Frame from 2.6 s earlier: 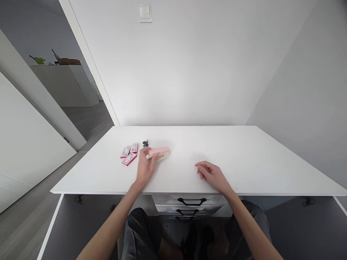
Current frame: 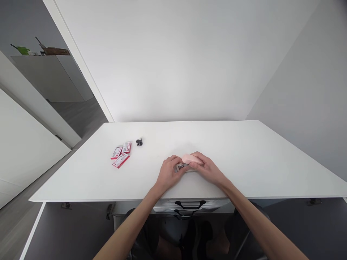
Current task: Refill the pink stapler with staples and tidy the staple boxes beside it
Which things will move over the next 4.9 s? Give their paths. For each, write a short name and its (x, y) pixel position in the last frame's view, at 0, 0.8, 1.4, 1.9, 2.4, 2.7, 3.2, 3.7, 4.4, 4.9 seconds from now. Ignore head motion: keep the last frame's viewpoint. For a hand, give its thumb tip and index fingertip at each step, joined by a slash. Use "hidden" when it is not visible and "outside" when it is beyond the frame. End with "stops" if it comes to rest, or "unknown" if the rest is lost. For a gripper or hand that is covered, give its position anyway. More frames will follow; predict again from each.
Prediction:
red and white staple box: (121, 160) (121, 160) (121, 160) (121, 160) (121, 160) (121, 160) (121, 162) (144, 168) (170, 178) (169, 179)
left hand: (189, 167)/(187, 165) (190, 169)/(190, 167) (190, 169)/(191, 167) (189, 170)/(190, 167) (188, 169)/(188, 165) (186, 169)/(186, 165) (124, 164)/(113, 158) (142, 174)/(140, 165) (167, 184)/(167, 172) (169, 187)/(169, 174)
right hand: (191, 162)/(188, 161) (194, 158)/(189, 157) (194, 159)/(189, 159) (194, 159)/(190, 158) (193, 161)/(189, 157) (195, 160)/(190, 156) (208, 150)/(198, 152) (224, 165)/(220, 171) (185, 190)/(178, 179) (178, 182)/(173, 179)

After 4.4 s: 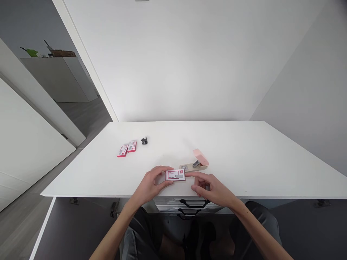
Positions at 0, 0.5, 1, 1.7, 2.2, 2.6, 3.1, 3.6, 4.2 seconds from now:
red and white staple box: (176, 175) (176, 176) (179, 171) (178, 170) (180, 172) (178, 179) (167, 165) (129, 157) (130, 156)
left hand: (173, 181)/(173, 169) (175, 184)/(174, 171) (169, 177)/(173, 169) (168, 178)/(172, 167) (170, 176)/(172, 173) (174, 187)/(173, 183) (163, 168)/(163, 166) (129, 158)/(118, 153) (177, 178)/(174, 171)
right hand: (191, 186)/(184, 176) (184, 179)/(179, 176) (190, 174)/(185, 173) (190, 174)/(185, 176) (190, 174)/(189, 174) (186, 181)/(182, 170) (185, 182)/(183, 166) (187, 182)/(182, 173) (226, 161)/(220, 167)

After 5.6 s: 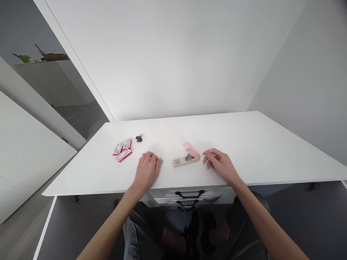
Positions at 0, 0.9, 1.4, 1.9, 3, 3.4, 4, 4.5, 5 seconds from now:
small silver strip of staples: (162, 161) (166, 160) (174, 156) hidden hidden hidden hidden hidden hidden
left hand: (160, 159)/(159, 163) (165, 160)/(165, 159) (172, 155)/(174, 155) (185, 156)/(186, 156) (188, 157)/(188, 157) (189, 159)/(188, 157) (189, 160)/(187, 155) (188, 159)/(188, 157) (183, 159)/(183, 158)
right hand: (205, 152)/(203, 157) (204, 152)/(204, 157) (204, 152)/(204, 157) (203, 153)/(202, 153) (200, 156)/(197, 150) (199, 156)/(197, 150) (200, 157)/(197, 150) (198, 155)/(196, 150) (196, 156)/(194, 152)

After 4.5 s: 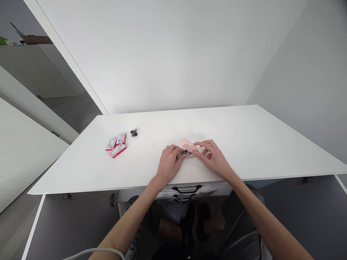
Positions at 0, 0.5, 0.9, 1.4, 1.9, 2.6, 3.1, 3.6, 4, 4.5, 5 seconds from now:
pink stapler: (188, 148) (186, 149) (184, 150) (186, 151) (186, 151) (197, 143) (196, 144) (194, 145) stops
red and white staple box: (117, 150) (117, 150) (117, 150) (117, 150) (117, 150) (122, 150) (166, 153) (184, 150) stops
left hand: (185, 155)/(185, 153) (179, 155)/(180, 154) (178, 153)/(178, 154) (170, 157)/(186, 142) (169, 161)/(181, 145) (127, 160)/(122, 150) (167, 164)/(170, 153) (184, 161)/(187, 147) (183, 161)/(187, 147) (183, 160)/(187, 146) (178, 161)/(183, 145)
right hand: (195, 151)/(193, 145) (193, 152)/(191, 147) (193, 152)/(190, 147) (192, 152)/(190, 147) (190, 156)/(189, 149) (195, 152)/(200, 144) (192, 155)/(197, 143) (190, 156)/(194, 151) (188, 158)/(193, 148) (189, 156)/(193, 150) (188, 156)/(193, 144)

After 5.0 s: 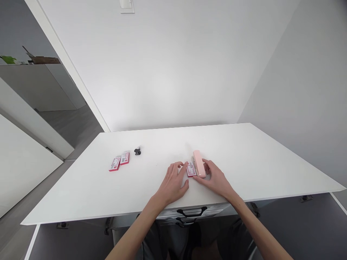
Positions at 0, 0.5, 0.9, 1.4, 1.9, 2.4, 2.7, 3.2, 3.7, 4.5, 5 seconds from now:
red and white staple box: (115, 163) (116, 164) (119, 164) (140, 169) (183, 166) (194, 168) (192, 171) stops
red and white staple box: (125, 157) (124, 158) (124, 159) (146, 164) (190, 164) stops
left hand: (186, 180)/(190, 164) (125, 165)/(121, 152) (127, 163)/(125, 153) (151, 168)/(144, 156) (197, 177)/(192, 153) (209, 177)/(199, 147) (182, 154)/(180, 150) (191, 164)/(187, 157) (189, 162)/(187, 158) (152, 156)/(153, 156) (148, 158)/(148, 154)
right hand: (195, 175)/(199, 163) (207, 164)/(206, 159) (206, 164)/(205, 160) (206, 164)/(205, 160) (208, 161)/(205, 159) (208, 161)/(205, 159) (208, 161)/(205, 160) (203, 164)/(202, 161) (204, 165)/(203, 162) (167, 186)/(165, 171) (162, 175)/(166, 162)

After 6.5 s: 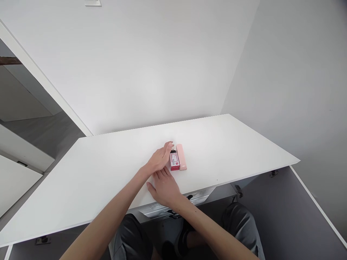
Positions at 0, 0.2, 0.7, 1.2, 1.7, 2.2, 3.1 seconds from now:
pink stapler: (181, 157) (181, 157) (181, 157) (193, 155) (217, 148) (231, 148) (232, 147)
red and white staple box: (175, 170) (175, 170) (175, 170) (187, 166) (212, 158) (226, 159) (227, 158)
red and white staple box: (175, 168) (175, 168) (175, 168) (187, 164) (212, 156) (226, 157) (228, 156)
red and white staple box: (175, 160) (175, 160) (175, 160) (186, 157) (210, 149) (225, 150) (227, 150)
black binder clips: (173, 151) (173, 151) (173, 151) (181, 149) (203, 143) (216, 143) (216, 143)
left hand: (171, 146)/(175, 144) (156, 146)/(159, 143) (141, 153)/(143, 149) stops
right hand: (148, 182)/(150, 170) (148, 183)/(150, 169) (148, 163)/(157, 152) (162, 159)/(170, 149) (186, 149)/(191, 142) (199, 149)/(203, 142) (200, 150)/(200, 142)

